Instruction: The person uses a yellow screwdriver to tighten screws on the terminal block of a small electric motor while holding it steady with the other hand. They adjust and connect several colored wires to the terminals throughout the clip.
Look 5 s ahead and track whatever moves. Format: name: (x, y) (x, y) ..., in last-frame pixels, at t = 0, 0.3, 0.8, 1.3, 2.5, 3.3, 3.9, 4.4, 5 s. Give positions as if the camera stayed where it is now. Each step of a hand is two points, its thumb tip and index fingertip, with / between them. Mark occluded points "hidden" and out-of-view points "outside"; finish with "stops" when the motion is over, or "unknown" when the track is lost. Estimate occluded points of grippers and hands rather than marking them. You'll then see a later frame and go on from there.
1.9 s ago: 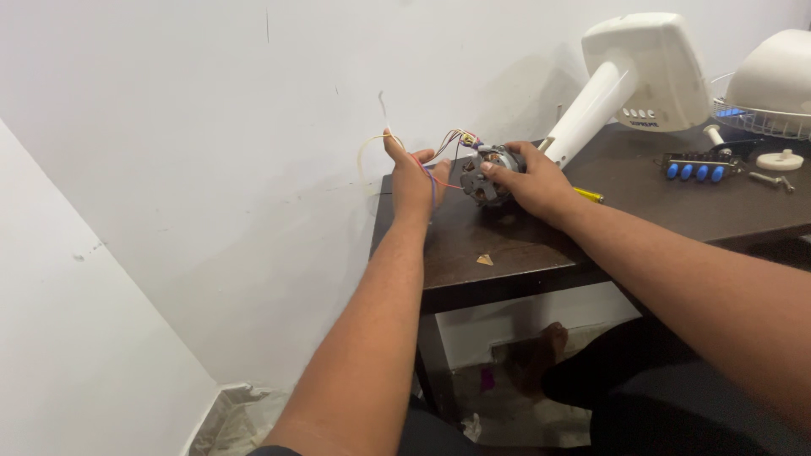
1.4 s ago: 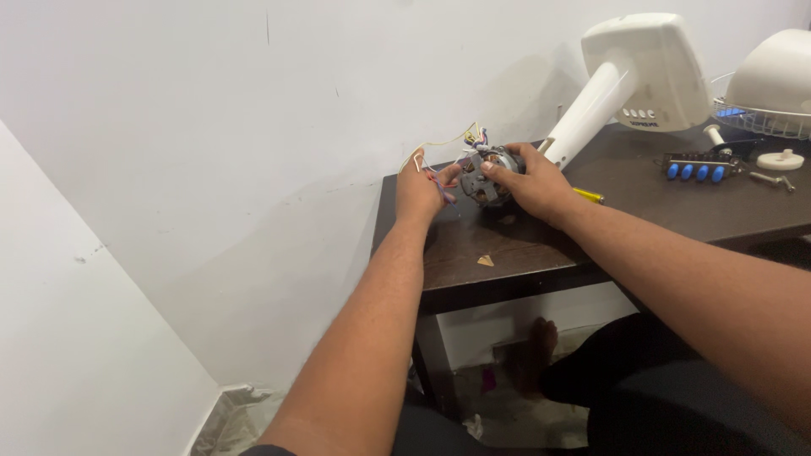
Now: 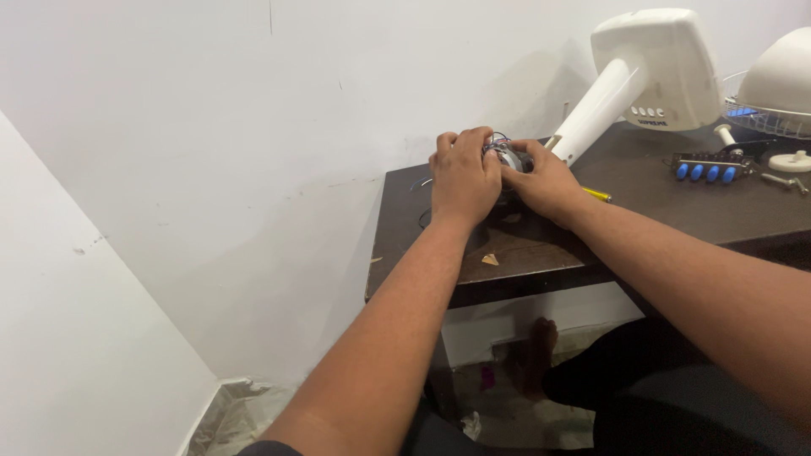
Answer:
small electric motor with colored wires: (503, 167) (500, 165) (495, 170) (490, 172) (484, 174) (483, 166) (486, 164) stops
left hand: (492, 156)/(490, 135) (488, 159)/(486, 144) (485, 155)/(465, 145) (466, 156)/(476, 145) (492, 191)/(470, 158) (500, 192)/(455, 154) (497, 184)/(460, 157) stops
right hand: (498, 167)/(513, 146) (498, 170)/(509, 146) (494, 166)/(506, 143) (496, 163)/(504, 146) (517, 158)/(501, 151) (511, 160)/(517, 189) (513, 173)/(516, 187) (512, 172)/(520, 185) (513, 165)/(524, 183)

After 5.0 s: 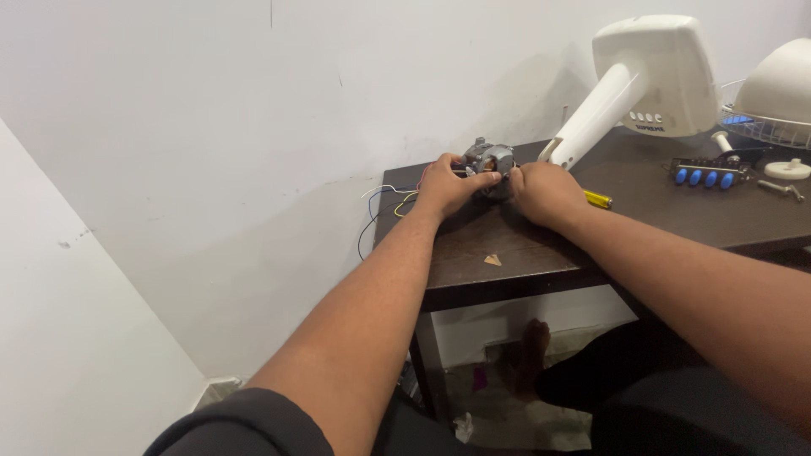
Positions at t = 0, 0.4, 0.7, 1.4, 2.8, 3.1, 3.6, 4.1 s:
left hand: (496, 180)/(461, 165) (500, 180)/(467, 164) (500, 181)/(473, 167) (500, 181)/(479, 171) (501, 185)/(482, 169) (500, 185)/(482, 170) (505, 176)/(472, 157) (494, 172)/(473, 162)
right hand: (511, 169)/(521, 187) (513, 180)/(522, 178) (511, 172)/(520, 191) (516, 179)/(526, 180) (515, 173)/(518, 193) (514, 174)/(518, 192) (515, 176)/(518, 193) (554, 145)/(548, 161)

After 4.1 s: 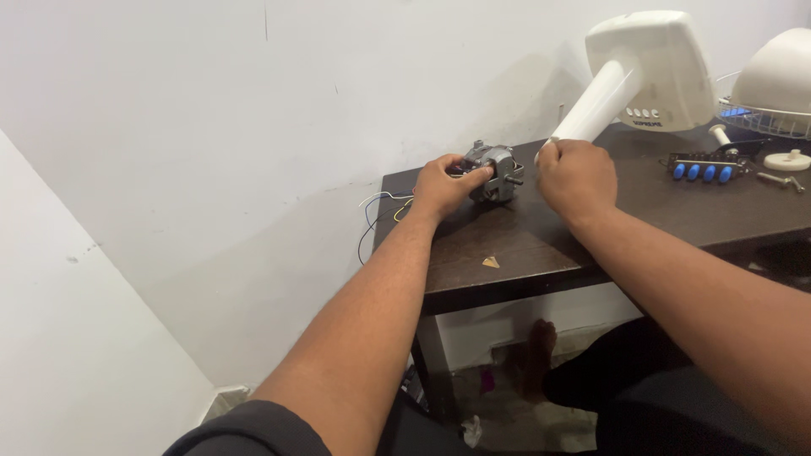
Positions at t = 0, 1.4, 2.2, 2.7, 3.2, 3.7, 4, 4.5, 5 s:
yellow screwdriver: hidden (521, 158) (525, 155) (518, 161) (513, 166) (511, 165) (509, 166) (497, 172) (496, 169)
left hand: (490, 174)/(469, 165) (486, 173)/(472, 165) (496, 189)/(456, 172) (504, 192)/(463, 168) (503, 191)/(458, 160) (501, 192)/(458, 150) (499, 191)/(469, 170) (496, 190)/(471, 176) (492, 191)/(455, 171)
right hand: (548, 145)/(544, 161) (531, 153)/(536, 157) (523, 159)/(531, 149) (519, 159)/(523, 157) (516, 165)/(521, 158) (516, 160)/(520, 156) (514, 159)/(520, 157) (503, 167)/(517, 180) (503, 170)/(512, 180)

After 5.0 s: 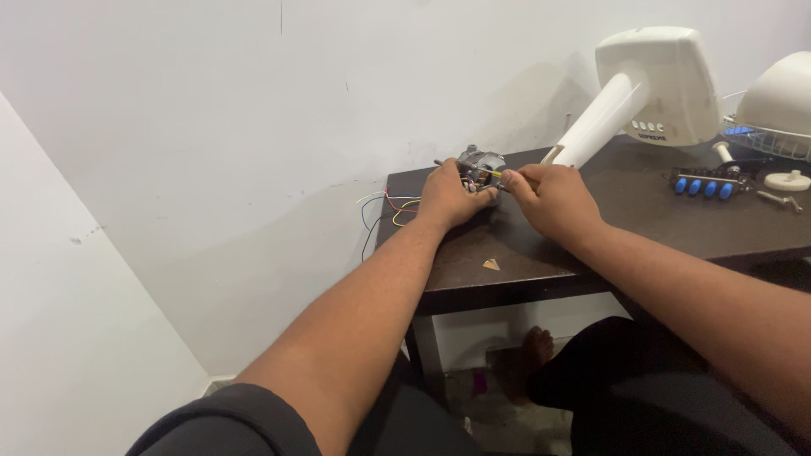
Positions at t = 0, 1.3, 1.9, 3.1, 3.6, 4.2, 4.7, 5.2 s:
yellow screwdriver: (499, 175) (506, 177) (512, 180) (504, 176) (513, 185) (512, 175) stops
left hand: (494, 197)/(459, 175) (498, 198)/(454, 183) (499, 198)/(454, 180) (499, 201)/(458, 181) (499, 196)/(450, 157) (499, 196)/(440, 161) (498, 197)/(459, 181) (500, 195)/(460, 181)
right hand: (506, 176)/(514, 187) (509, 180)/(524, 182) (520, 168)/(532, 182) (511, 166)/(520, 182) (532, 165)/(537, 175) (519, 173)/(526, 175) (522, 169)/(525, 183) (522, 170)/(525, 185)

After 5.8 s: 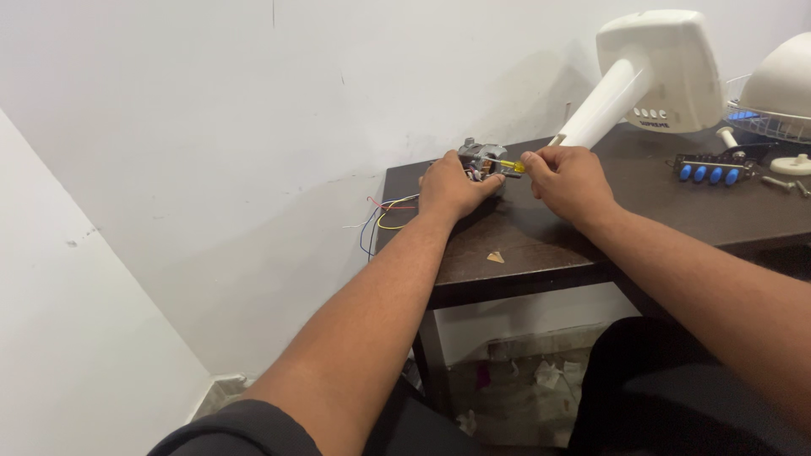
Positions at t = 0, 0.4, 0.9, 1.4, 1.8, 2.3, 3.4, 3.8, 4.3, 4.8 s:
right hand: (527, 156)/(529, 176) (522, 157)/(524, 160) (520, 161)/(531, 170) (532, 148)/(522, 170) (522, 154)/(529, 162) (522, 151)/(534, 180) (512, 152)/(523, 155) (509, 166)/(520, 160) (512, 159)/(524, 169) (509, 167)/(511, 157)

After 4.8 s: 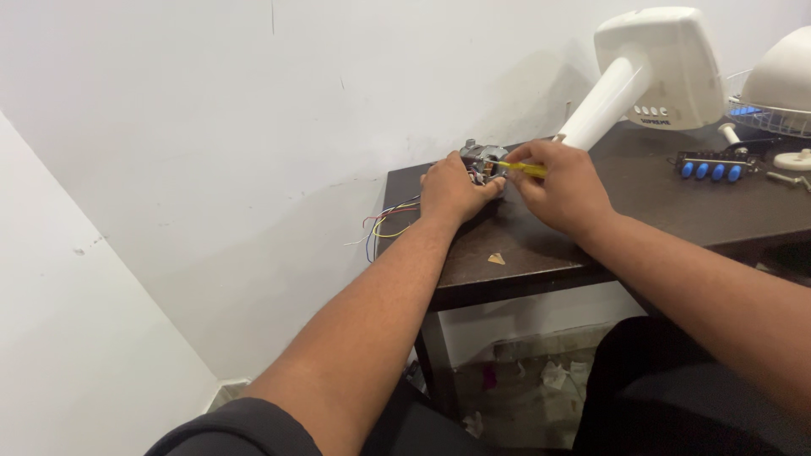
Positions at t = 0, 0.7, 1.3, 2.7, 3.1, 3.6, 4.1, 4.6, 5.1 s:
right hand: (510, 168)/(512, 158) (511, 163)/(522, 161) (528, 160)/(522, 184) (514, 170)/(527, 169) (522, 153)/(530, 168) (514, 162)/(527, 165) (510, 173)/(511, 165) (513, 165)/(519, 158) (515, 174)/(526, 164)

